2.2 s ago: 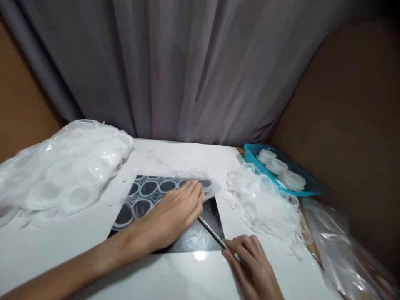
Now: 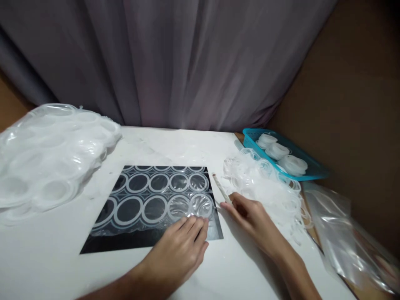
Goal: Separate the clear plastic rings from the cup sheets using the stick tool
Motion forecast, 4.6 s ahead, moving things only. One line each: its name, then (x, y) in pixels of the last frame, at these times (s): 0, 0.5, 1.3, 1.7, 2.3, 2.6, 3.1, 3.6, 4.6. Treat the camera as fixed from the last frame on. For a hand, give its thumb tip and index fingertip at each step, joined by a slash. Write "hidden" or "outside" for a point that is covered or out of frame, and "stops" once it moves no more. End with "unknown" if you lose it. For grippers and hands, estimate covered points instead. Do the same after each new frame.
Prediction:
white stick tool with blade tip: (223, 193) (234, 197) (235, 206) (228, 250) (256, 171) (227, 186) (201, 199) (206, 209) (231, 170)
clear plastic disc cutouts: (201, 206) (201, 206) (201, 206) (201, 205) (223, 165) (193, 191) (177, 207) (177, 208) (197, 161)
left hand: (207, 239)/(210, 220) (203, 236)/(206, 224) (205, 238)/(207, 222) (206, 243)/(205, 228) (202, 244)/(208, 227) (178, 240)/(188, 229) (168, 236)/(179, 224) (169, 238)/(178, 229) (170, 245)/(179, 226)
right hand: (225, 203)/(237, 215) (218, 197)/(215, 207) (214, 214)/(208, 217) (217, 234)/(200, 217) (230, 160)/(224, 157) (208, 187)/(202, 189) (186, 206)/(182, 213) (185, 217)/(176, 217) (207, 165)/(203, 157)

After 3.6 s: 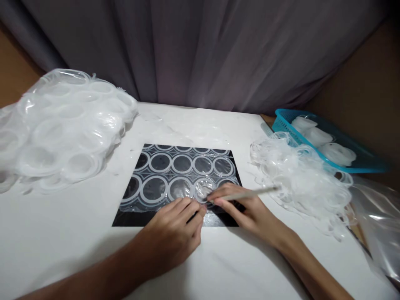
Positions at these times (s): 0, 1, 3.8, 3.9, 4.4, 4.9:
white stick tool with blade tip: (242, 195) (284, 153) (240, 182) (226, 180) (208, 179) (200, 233)
clear plastic disc cutouts: (204, 191) (227, 141) (189, 176) (181, 182) (178, 189) (176, 189)
left hand: (199, 220)/(207, 211) (201, 227)/(210, 209) (163, 215)/(175, 210) (169, 216)/(180, 206) (175, 227)/(180, 209) (172, 224)/(178, 213)
right hand: (217, 201)/(207, 200) (247, 146)/(240, 136) (209, 179)/(199, 176) (199, 182)/(191, 180) (187, 189)/(183, 191) (193, 212)/(173, 196)

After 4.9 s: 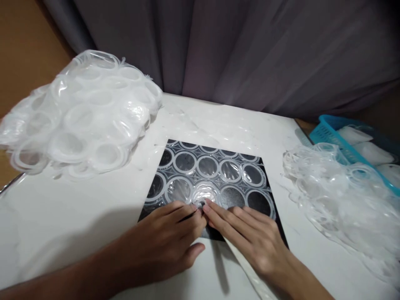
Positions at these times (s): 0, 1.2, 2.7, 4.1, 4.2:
white stick tool with blade tip: (241, 260) (209, 179) (220, 167) (177, 182) (178, 181)
clear plastic disc cutouts: (204, 197) (173, 191) (172, 148) (137, 194) (137, 194)
left hand: (203, 239)/(208, 226) (182, 236)/(180, 211) (180, 243)/(182, 215) (136, 227)/(145, 209) (136, 227)/(145, 208)
right hand: (227, 229)/(205, 207) (186, 188)/(184, 184) (189, 155)/(177, 147) (149, 193)/(151, 196) (149, 193)/(151, 195)

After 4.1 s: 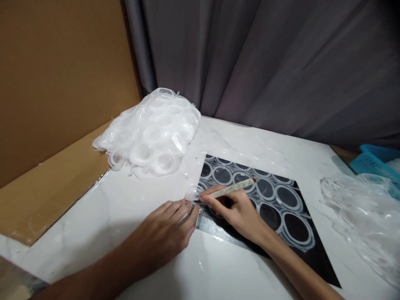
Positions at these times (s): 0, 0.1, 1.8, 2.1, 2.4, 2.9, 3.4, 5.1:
white stick tool with blade tip: (226, 191) (227, 190) hidden hidden outside outside (367, 229) hidden
clear plastic sheet with rings: (241, 193) (241, 193) (241, 193) (241, 193) (241, 193) (243, 192) (257, 166) hidden
left hand: (193, 223)/(199, 209) (193, 223)/(199, 209) (184, 212)/(195, 203) (194, 210)/(206, 192) (198, 211)/(215, 199) (219, 196)/(227, 190) (248, 156)/(237, 161) unknown

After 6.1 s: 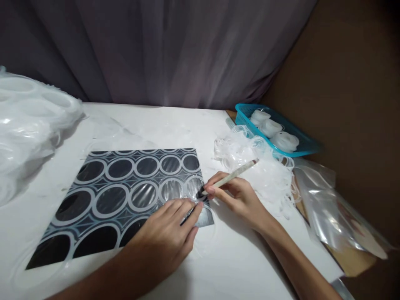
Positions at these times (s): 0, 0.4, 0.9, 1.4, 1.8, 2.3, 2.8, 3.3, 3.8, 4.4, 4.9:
white stick tool with blade tip: (229, 178) (221, 176) (238, 234) (251, 157) (204, 178) (197, 179) (198, 180) (200, 181) (199, 246) (211, 170) (208, 164)
clear plastic disc cutouts: (194, 187) (194, 187) (195, 188) (215, 151) (173, 191) (171, 191) (171, 191) (171, 192) (171, 192) (171, 159) (163, 165)
left hand: (194, 225)/(203, 205) (194, 224)/(205, 206) (196, 229)/(202, 216) (187, 231)/(202, 208) (159, 234)/(172, 210) (157, 231)/(172, 210) (159, 231)/(172, 210) (160, 234)/(171, 213) (162, 241)/(168, 227) (169, 246)/(173, 216) (160, 246)/(167, 213)
right hand: (210, 188)/(206, 193) (206, 188)/(203, 190) (215, 213)/(195, 202) (218, 149)/(210, 143) (182, 190)/(179, 193) (179, 194)/(180, 191) (178, 196)/(179, 196) (179, 197)/(177, 195) (188, 218)/(162, 208) (180, 160)/(163, 151) (175, 164)/(171, 162)

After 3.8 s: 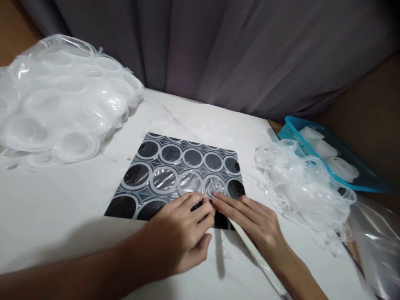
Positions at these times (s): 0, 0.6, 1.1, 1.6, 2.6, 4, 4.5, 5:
white stick tool with blade tip: (253, 249) (288, 179) (284, 172) (222, 172) (218, 205) (191, 167) (168, 229) (234, 176)
clear plastic disc cutouts: (214, 187) (226, 155) (216, 159) (188, 182) (188, 171) (160, 179) (158, 179) (181, 151)
left hand: (208, 230)/(213, 219) (213, 237)/(219, 211) (210, 234)/(218, 206) (180, 224)/(191, 204) (180, 231)/(190, 213) (158, 195)/(169, 164) (154, 195)/(169, 158) (156, 198)/(166, 155)
right hand: (234, 217)/(215, 200) (242, 160)/(232, 147) (240, 163)/(234, 159) (199, 185)/(196, 184) (209, 180)/(194, 168) (167, 182)/(169, 186) (167, 197)/(156, 187) (200, 158)/(190, 146)

